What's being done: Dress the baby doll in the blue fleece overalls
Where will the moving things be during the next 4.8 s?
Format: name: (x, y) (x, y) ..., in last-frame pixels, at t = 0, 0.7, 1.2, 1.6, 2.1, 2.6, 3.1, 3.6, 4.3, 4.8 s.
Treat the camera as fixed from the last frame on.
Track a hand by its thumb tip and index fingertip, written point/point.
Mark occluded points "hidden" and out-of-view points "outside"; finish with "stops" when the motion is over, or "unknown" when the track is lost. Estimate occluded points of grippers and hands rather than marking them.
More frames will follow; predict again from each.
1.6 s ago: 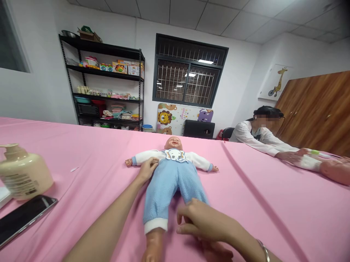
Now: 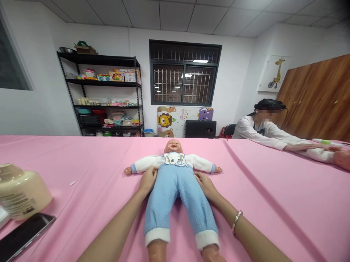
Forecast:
baby doll in blue fleece overalls: (176, 181) (176, 181) (176, 181) (176, 181) (176, 181) (176, 181) (176, 181) (176, 181) (176, 181) (179, 188)
left hand: (157, 171)/(159, 171) (157, 171)/(160, 171) (157, 171)/(160, 171) (157, 171)/(160, 171) (157, 171)/(160, 171) (157, 171)/(160, 171) (157, 170)/(160, 171) (157, 170)/(160, 171) (159, 167)/(159, 165) (166, 168)/(167, 168)

